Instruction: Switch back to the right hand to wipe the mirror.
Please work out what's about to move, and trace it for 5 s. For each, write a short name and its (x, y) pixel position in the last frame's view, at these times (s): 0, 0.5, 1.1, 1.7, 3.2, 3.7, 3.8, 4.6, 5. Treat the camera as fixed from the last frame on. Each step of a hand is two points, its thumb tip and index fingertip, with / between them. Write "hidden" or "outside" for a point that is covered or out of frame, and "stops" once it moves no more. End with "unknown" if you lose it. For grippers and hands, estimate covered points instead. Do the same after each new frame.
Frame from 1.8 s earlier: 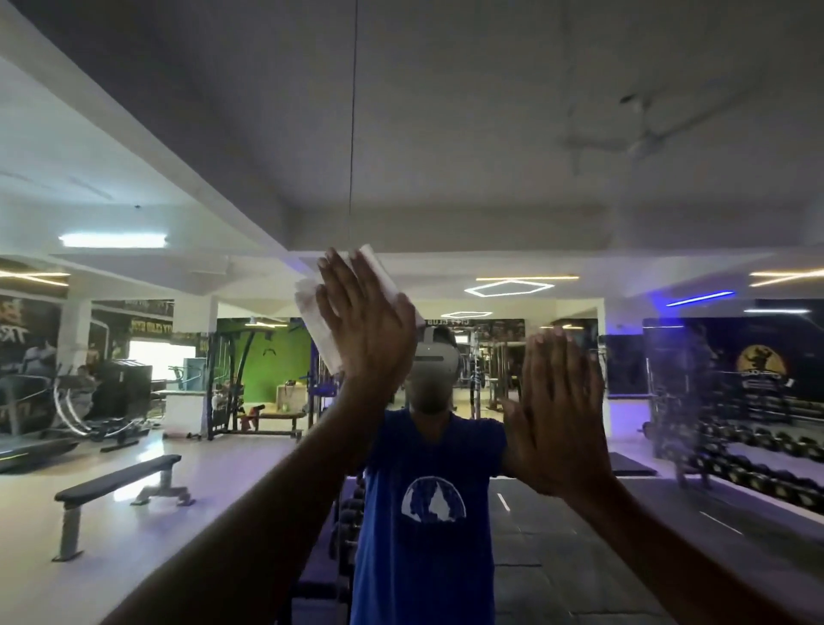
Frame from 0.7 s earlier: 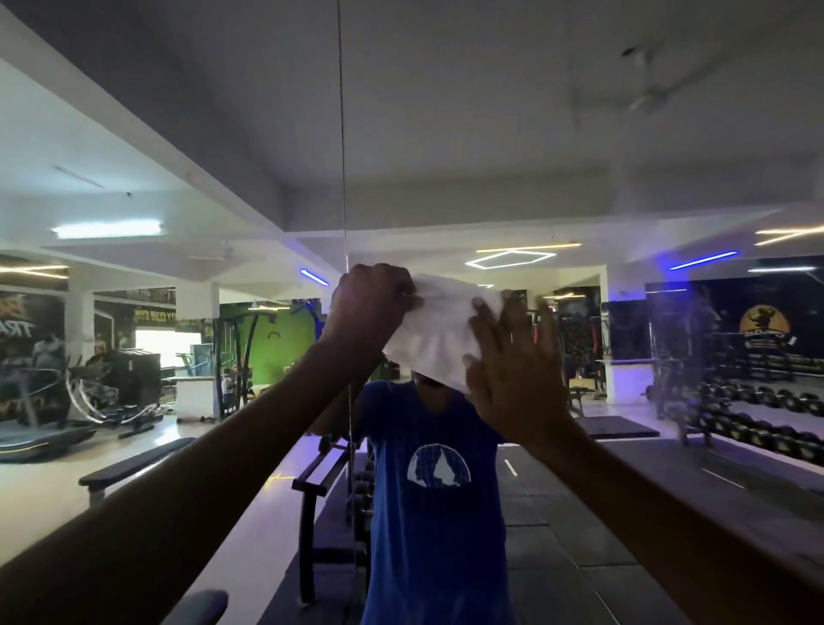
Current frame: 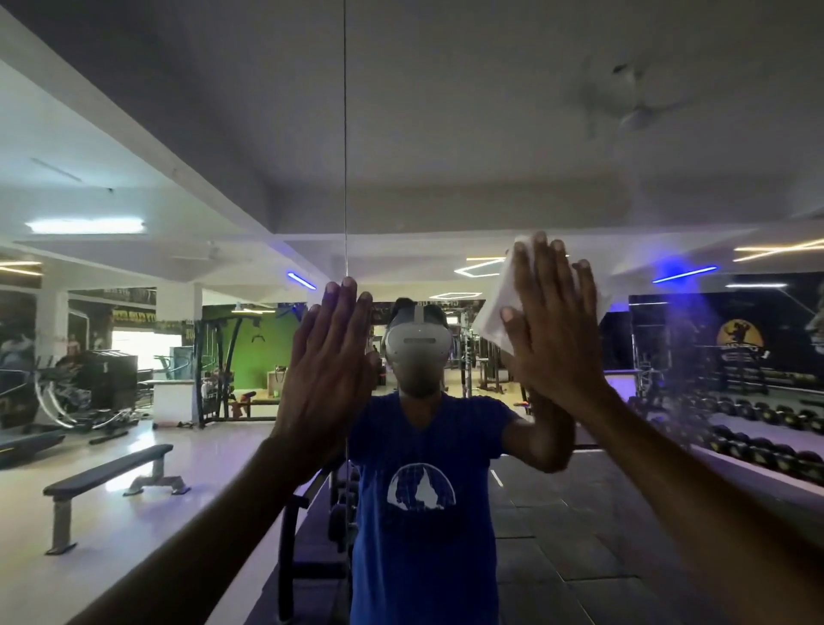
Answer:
folded white paper towel: (538, 299) (534, 291) (398, 349) (395, 348) (490, 429) (531, 405) (449, 544) (386, 450) (283, 394)
left hand: (369, 346)/(361, 296) (347, 356)/(349, 302) (317, 392)/(316, 313) (314, 377)/(316, 320) (339, 399)/(319, 341) (339, 461)/(318, 402) (333, 474)/(318, 413) (270, 512)/(253, 437) (244, 526)/(179, 439)
right hand: (508, 301)/(530, 241) (498, 290)/(541, 238) (344, 367)/(359, 301) (350, 359)/(360, 294) (447, 435)/(479, 372) (487, 395)/(533, 348) (395, 567)/(401, 492) (334, 455)/(354, 388) (248, 428)/(229, 362)

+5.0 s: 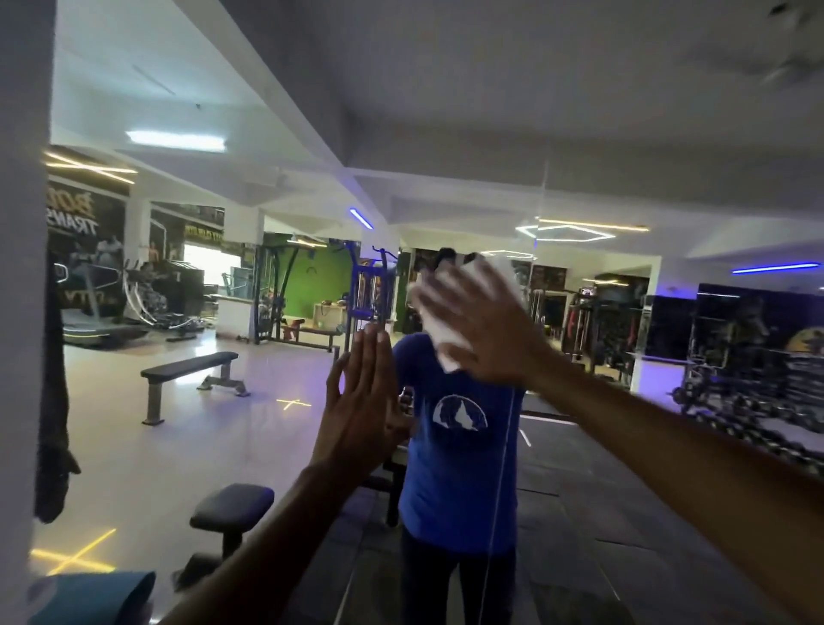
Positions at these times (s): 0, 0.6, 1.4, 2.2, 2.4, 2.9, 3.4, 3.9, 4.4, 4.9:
folded white paper towel: (469, 313) (534, 232) (541, 289) (358, 406) (459, 391) (459, 418) (610, 467) (732, 525) (737, 540) (668, 449)
left hand: (419, 415)/(373, 337) (422, 427)/(378, 336) (419, 429)/(376, 339) (316, 471)/(298, 424) (309, 484)/(294, 435) (306, 497)/(288, 446) (344, 527)/(320, 471) (475, 550)/(466, 490) (471, 543)/(462, 485) (483, 529)/(465, 464)
right hand: (436, 336)/(424, 278) (483, 240)/(505, 181) (490, 298)/(501, 240) (337, 432)/(312, 390) (417, 392)/(426, 344) (414, 423)/(413, 375) (550, 463)/(572, 418) (674, 512)/(706, 462) (683, 522)/(721, 480) (619, 435)/(662, 400)

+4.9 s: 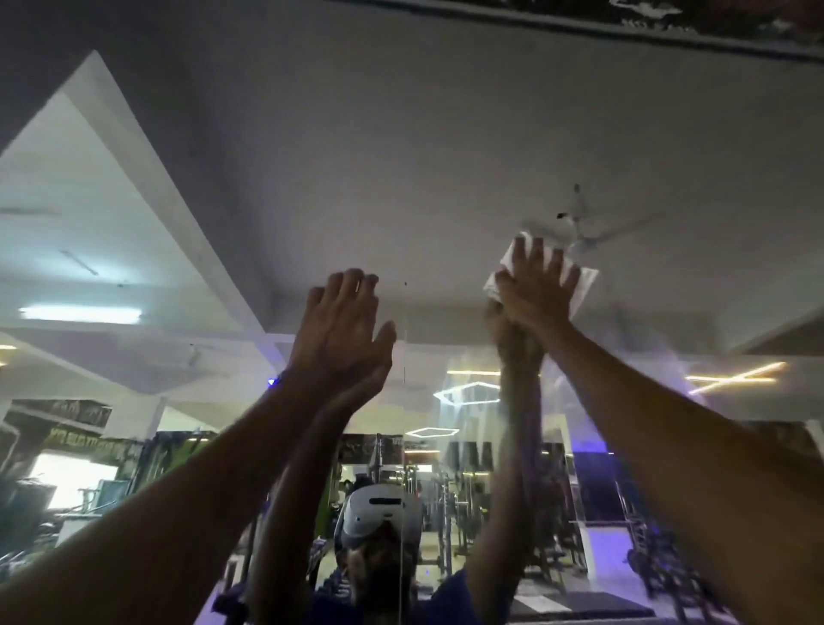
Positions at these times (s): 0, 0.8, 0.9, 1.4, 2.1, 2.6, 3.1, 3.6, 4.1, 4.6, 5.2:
folded white paper towel: (541, 277) (499, 396) (604, 371) (587, 375) (493, 413) (503, 446) (564, 449) (600, 457) (604, 424) (532, 536) (573, 444)
left hand: (390, 325)/(370, 299) (381, 374)/(363, 325) (369, 403)/(354, 349) (356, 422)/(346, 365) (347, 453)/(340, 386) (335, 478)/(329, 408) (332, 494)/(326, 418) (361, 510)/(345, 434) stops
right hand: (501, 272)/(521, 237) (465, 413)/(455, 352) (562, 364)/(571, 326) (537, 370)/(555, 327) (446, 416)/(443, 358) (452, 455)/(454, 393) (517, 462)/(513, 398) (552, 464)/(550, 396) (554, 418)/(581, 367) (460, 549)/(483, 457) (546, 455)/(535, 390)

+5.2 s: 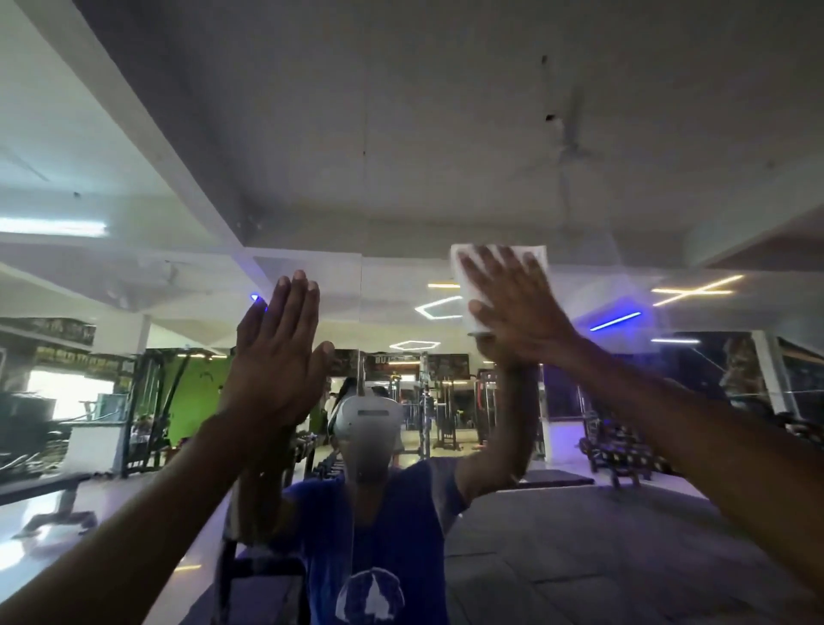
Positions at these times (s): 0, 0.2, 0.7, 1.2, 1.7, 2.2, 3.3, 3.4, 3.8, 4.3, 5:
folded white paper towel: (502, 290) (561, 260) (532, 247) (410, 371) (451, 407) (430, 464) (503, 520) (580, 453) (523, 481) (508, 468) (422, 520)
left hand: (324, 342)/(309, 286) (325, 340)/(308, 285) (330, 346)/(315, 290) (317, 348)/(302, 294) (337, 405)/(330, 349) (311, 432)/(311, 371) (305, 503)/(305, 437) (306, 503)/(305, 435) (307, 511)/(305, 439) (310, 523)/(303, 450) (303, 528)/(302, 455)
right hand: (478, 297)/(476, 248) (512, 256)/(534, 222) (484, 241)/(505, 208) (366, 389)/(367, 329) (397, 430)/(397, 364) (383, 491)/(382, 420) (453, 541)/(455, 468) (541, 448)/(571, 400) (472, 497)/(483, 432) (453, 474)/(494, 417) (371, 535)/(381, 458)

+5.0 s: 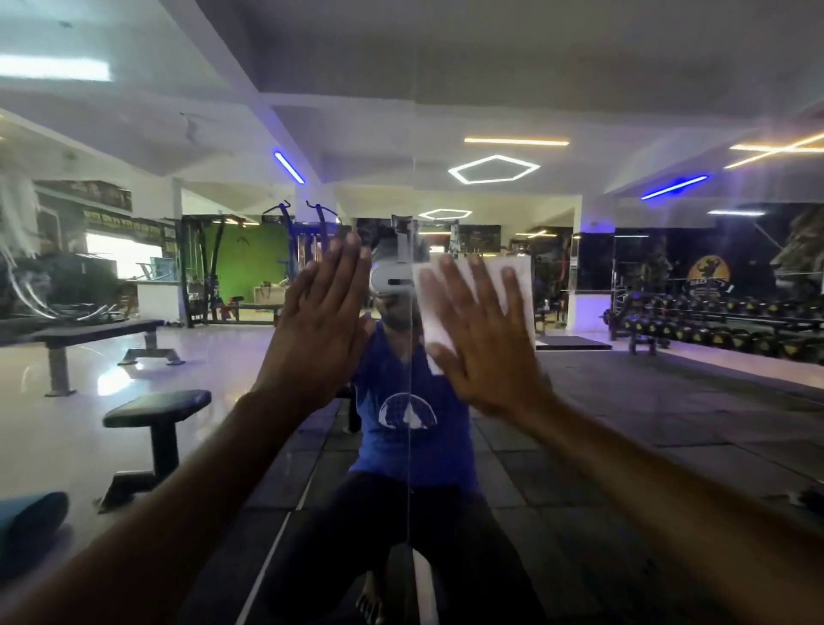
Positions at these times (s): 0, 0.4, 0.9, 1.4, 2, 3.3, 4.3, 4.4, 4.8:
folded white paper towel: (476, 313) (461, 389) (469, 421) (463, 319) (622, 292) (422, 270) (250, 131) (222, 138) outside
left hand: (365, 314)/(360, 251) (364, 313)/(358, 252) (365, 313)/(358, 252) (365, 317)/(357, 256) (366, 322)/(356, 258) (327, 338)/(306, 277) (174, 219)/(141, 165) (173, 216)/(144, 160) (103, 140)/(73, 91)
right hand: (428, 324)/(437, 259) (413, 404)/(421, 343) (428, 448)/(428, 380) (425, 339)/(423, 275) (582, 297)/(609, 242) (367, 286)/(385, 216) (196, 144)/(209, 60) (162, 164)/(150, 91) (246, 3)/outside

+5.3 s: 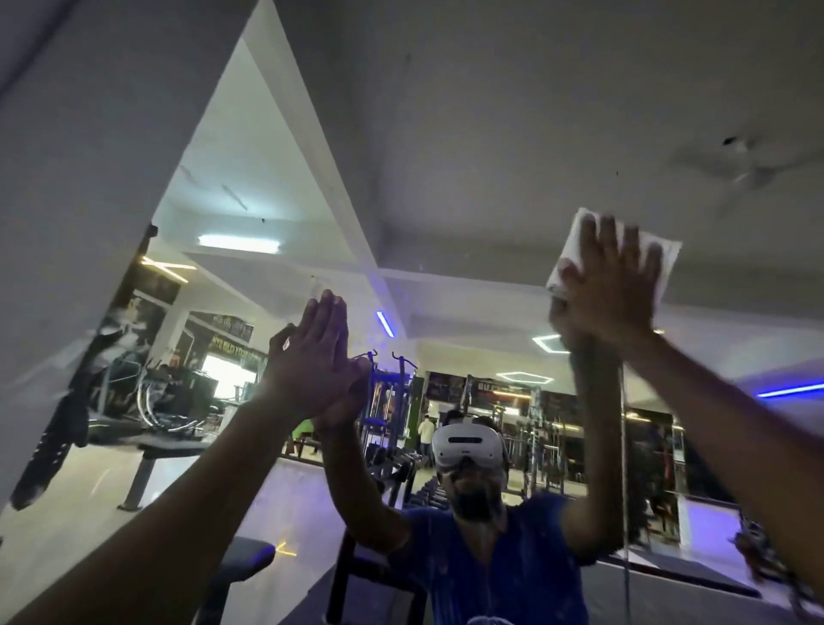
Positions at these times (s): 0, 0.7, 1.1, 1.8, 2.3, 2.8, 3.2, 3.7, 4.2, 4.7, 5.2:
folded white paper towel: (614, 263) (487, 272) (481, 271) (557, 291) (659, 562) outside outside outside outside outside outside
left hand: (363, 358)/(339, 296) (360, 364)/(333, 298) (364, 367)/(331, 297) (367, 366)/(320, 303) (457, 482)/(446, 417) outside/(577, 593) outside outside outside outside outside/(565, 597)
right hand: (561, 268)/(588, 218) (461, 283)/(455, 244) (428, 283)/(444, 237) (510, 304)/(512, 255) (605, 584)/(598, 501) outside outside outside outside outside outside

